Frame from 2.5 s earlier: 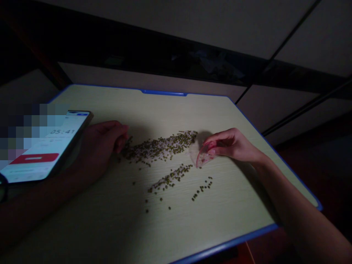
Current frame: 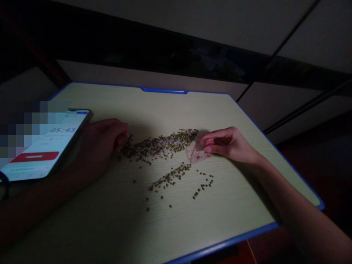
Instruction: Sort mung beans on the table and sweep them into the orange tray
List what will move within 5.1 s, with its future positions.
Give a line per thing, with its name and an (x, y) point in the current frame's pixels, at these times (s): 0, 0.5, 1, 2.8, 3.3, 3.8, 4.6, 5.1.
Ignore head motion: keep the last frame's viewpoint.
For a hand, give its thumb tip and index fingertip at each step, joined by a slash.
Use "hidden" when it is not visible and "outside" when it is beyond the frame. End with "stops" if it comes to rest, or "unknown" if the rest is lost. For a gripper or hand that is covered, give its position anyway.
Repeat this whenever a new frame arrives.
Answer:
clear pink plastic protractor: (199, 151) (198, 155) (198, 153) (196, 157) (197, 165) (196, 159) (195, 156) (194, 153)
right hand: (204, 152)/(198, 144) (203, 156)/(196, 147) (203, 155)/(196, 145) (200, 157)/(194, 149) (200, 164)/(194, 156) (201, 160)/(193, 152) (200, 157)/(193, 148) (200, 156)/(193, 147)

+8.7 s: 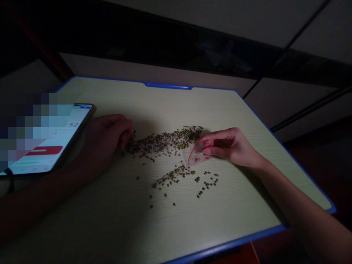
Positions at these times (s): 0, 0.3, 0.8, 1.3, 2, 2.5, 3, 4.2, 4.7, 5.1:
clear pink plastic protractor: (198, 153) (199, 155) (200, 159) (200, 161) (199, 181) (200, 160) (199, 161) (198, 163) (195, 163) (198, 166)
right hand: (204, 154)/(196, 145) (205, 155)/(197, 147) (206, 158)/(200, 150) (205, 158)/(198, 152) (203, 177)/(191, 171) (205, 159)/(198, 150) (204, 161)/(196, 151) (203, 162)/(196, 153) (202, 162)/(193, 152) (203, 164)/(195, 156)

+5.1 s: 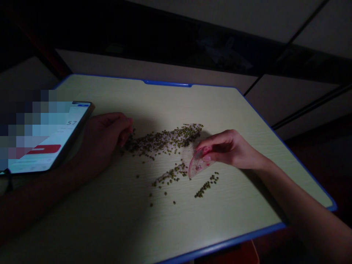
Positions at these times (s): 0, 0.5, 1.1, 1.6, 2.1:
clear pink plastic protractor: (198, 164) (197, 169) (198, 160) (197, 154) (195, 155)
right hand: (203, 162)/(195, 154) (201, 167)/(193, 161) (203, 159)/(195, 150) (204, 155)/(196, 147) (202, 156)/(195, 147)

